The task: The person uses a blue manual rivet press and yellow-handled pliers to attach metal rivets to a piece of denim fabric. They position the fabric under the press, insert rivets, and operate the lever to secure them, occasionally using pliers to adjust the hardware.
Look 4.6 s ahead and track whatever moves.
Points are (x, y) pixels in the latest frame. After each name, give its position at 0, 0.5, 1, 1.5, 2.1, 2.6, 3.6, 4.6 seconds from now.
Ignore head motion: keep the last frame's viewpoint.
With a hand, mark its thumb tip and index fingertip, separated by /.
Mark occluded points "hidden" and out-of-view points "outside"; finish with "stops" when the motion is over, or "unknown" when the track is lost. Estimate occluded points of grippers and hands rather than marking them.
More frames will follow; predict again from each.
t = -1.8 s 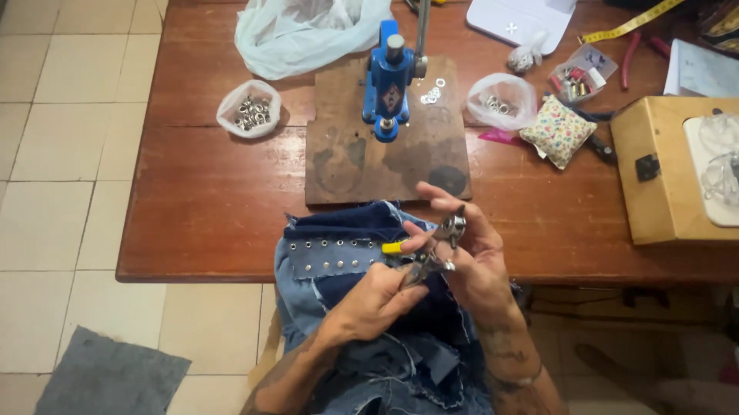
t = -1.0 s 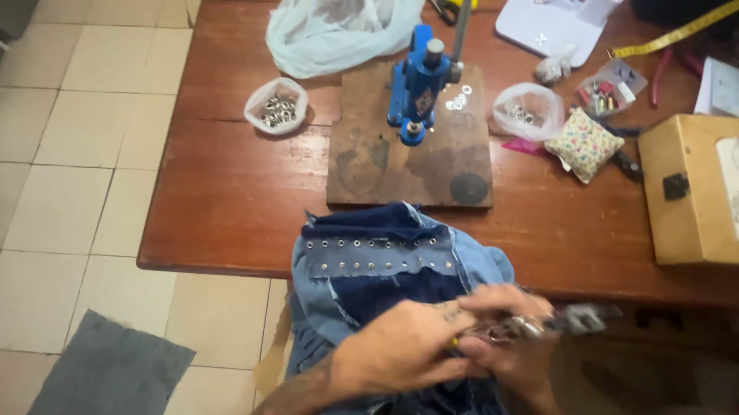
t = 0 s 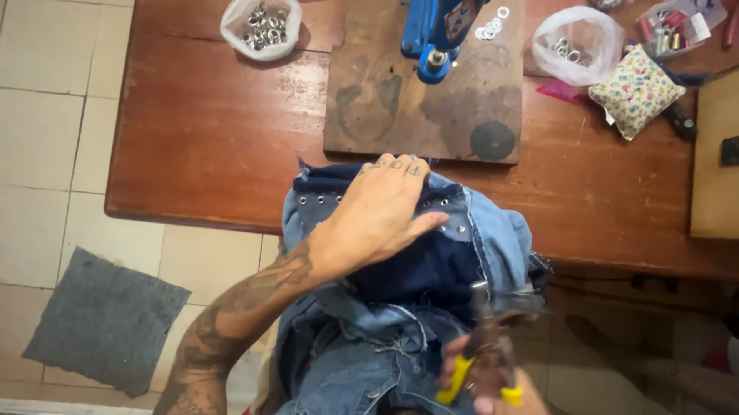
yellow-handled punch pliers: (490, 340) (498, 343) (481, 346) (475, 326) (474, 302) (475, 296) (473, 311) (472, 312)
patchwork denim garment: (410, 248) (416, 239) (416, 227) (409, 230) (399, 232) (397, 231) (398, 227) (407, 234)
left hand: (448, 218)/(423, 181) (444, 197)/(442, 198) (457, 250)/(426, 237) (444, 261)/(420, 252) (445, 268)/(431, 236) (447, 268)/(434, 230) (458, 263)/(442, 226) (449, 300)/(434, 254)
right hand: (478, 404)/(454, 346) (486, 398)/(472, 335) (474, 400)/(457, 350) (468, 384)/(448, 344) (462, 362)/(446, 345) (456, 344)/(444, 328) (438, 334)/(443, 342) (427, 333)/(440, 346)

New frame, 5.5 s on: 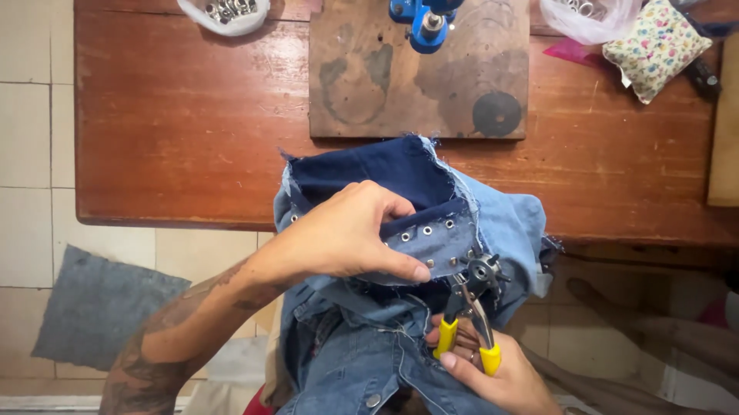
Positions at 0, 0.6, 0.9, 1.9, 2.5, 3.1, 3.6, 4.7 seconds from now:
yellow-handled punch pliers: (469, 302) (463, 297) (459, 290) (473, 294) (451, 290) (449, 283) (461, 300) (446, 284)
left hand: (425, 280)/(406, 260) (426, 262)/(415, 249) (423, 264)/(417, 248) (406, 258)/(406, 240) (404, 261)/(407, 231) (399, 261)/(401, 233) (397, 264)/(399, 230) (404, 258)/(406, 236)
right hand: (444, 360)/(434, 320) (437, 358)/(428, 322) (433, 348)/(422, 315) (447, 345)/(435, 315) (433, 339)/(422, 326) (417, 323)/(435, 332) (431, 356)/(425, 318) (415, 334)/(422, 325)

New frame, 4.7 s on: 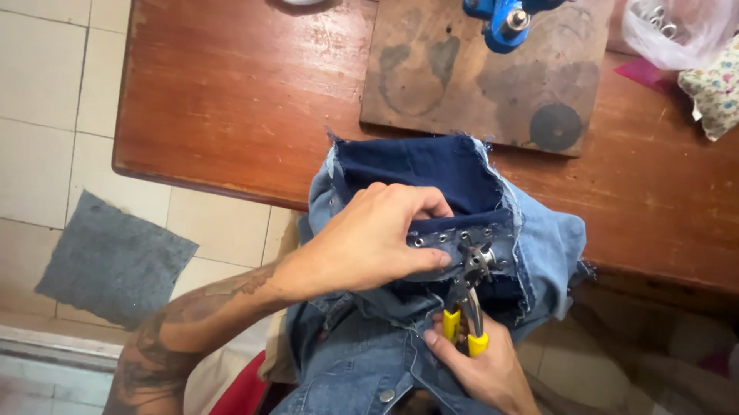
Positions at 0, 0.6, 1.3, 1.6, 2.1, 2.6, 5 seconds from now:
yellow-handled punch pliers: (466, 290) (476, 306) (499, 354) (497, 348) (714, 287) (652, 147) (685, 136)
patchwork denim garment: (448, 237) (450, 240) (460, 243) (460, 246) (466, 245) (453, 248) (424, 291)
left hand: (443, 259)/(447, 237) (449, 262)/(448, 232) (465, 245)/(451, 210) (460, 244)/(455, 211) (421, 222)/(412, 207) (400, 235)/(402, 217) unknown
right hand: (428, 335)/(435, 327) (442, 355)/(436, 333) (499, 405)/(491, 368) (495, 399)/(488, 356) (663, 312)/(710, 285) (619, 183)/(695, 164) unknown

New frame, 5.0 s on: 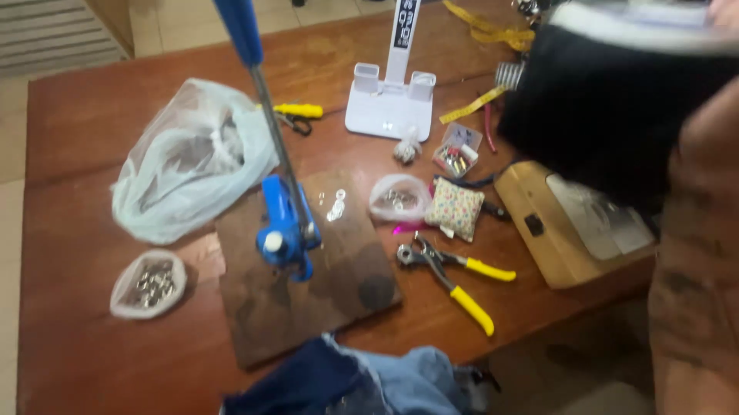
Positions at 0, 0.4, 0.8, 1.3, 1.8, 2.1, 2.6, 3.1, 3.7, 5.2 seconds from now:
patchwork denim garment: (352, 386) (352, 386) (352, 386) (352, 386) (352, 386) (352, 386) (352, 386) (352, 386) (352, 386) outside
black zip pouch with blue lining: hidden (475, 382) (366, 401) (375, 412) (358, 404) (359, 407) outside (368, 413) outside hidden

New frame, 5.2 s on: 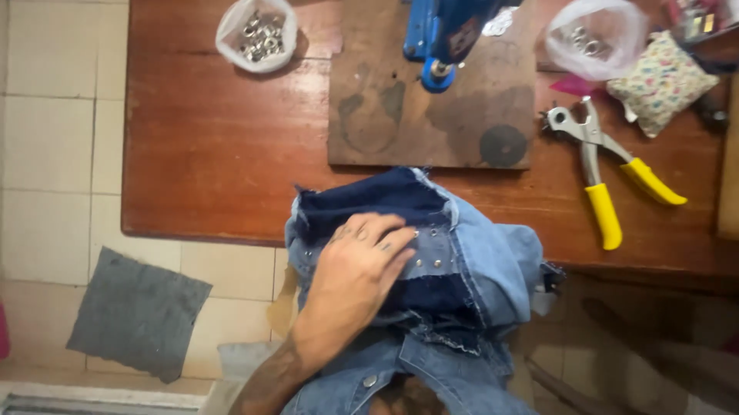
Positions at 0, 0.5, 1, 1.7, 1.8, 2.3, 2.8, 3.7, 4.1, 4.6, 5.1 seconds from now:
patchwork denim garment: (418, 256) (408, 258) (396, 266) (400, 257) (393, 261) (396, 257) (407, 250) (398, 253) (398, 255) (403, 256) (407, 254)
small purple thread snips: hidden (534, 271) (520, 247) (496, 207) (502, 213) (533, 244) (567, 278) hidden hidden hidden (469, 275)
left hand: (413, 254)/(411, 232) (409, 244)/(394, 214) (392, 250)/(388, 240) (354, 224)/(347, 195) (356, 226)/(356, 206) (324, 258)/(327, 214) (385, 214)/(396, 185) (378, 213)/(369, 221) (384, 221)/(365, 229) (426, 263)/(409, 260) (425, 266)/(407, 268)

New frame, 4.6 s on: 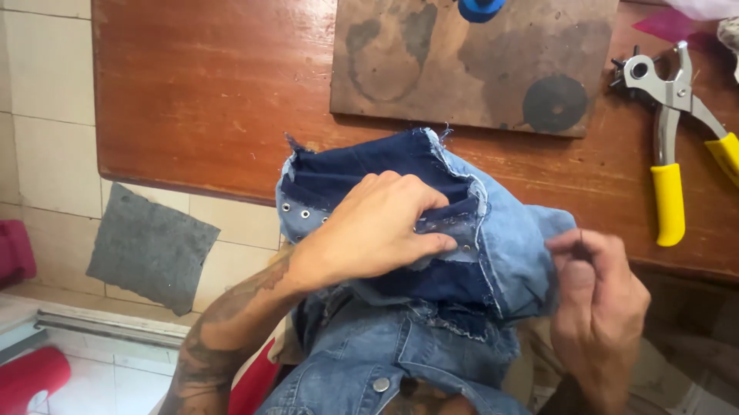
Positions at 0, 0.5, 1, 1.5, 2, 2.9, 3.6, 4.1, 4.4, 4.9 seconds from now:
small purple thread snips: hidden (505, 269) (502, 262) (514, 259) (513, 267) (488, 263) (485, 259) (479, 263) (479, 262) (484, 270)
left hand: (453, 247)/(433, 242) (453, 253)/(430, 253) (450, 255)/(428, 255) (476, 260)/(472, 229) (445, 252)/(430, 231) (440, 255)/(416, 266) (446, 255)/(413, 268) (446, 257)/(415, 272) (444, 258)/(411, 272) (454, 262)/(446, 269)
right hand: (568, 257)/(553, 247) (472, 255)/(472, 234) (469, 255)/(474, 239) (486, 253)/(489, 237) (482, 256)/(484, 243) (484, 284)/(520, 284) (483, 283)/(517, 281) (478, 285)/(512, 286) (478, 289)/(506, 289) (484, 290)/(500, 280)

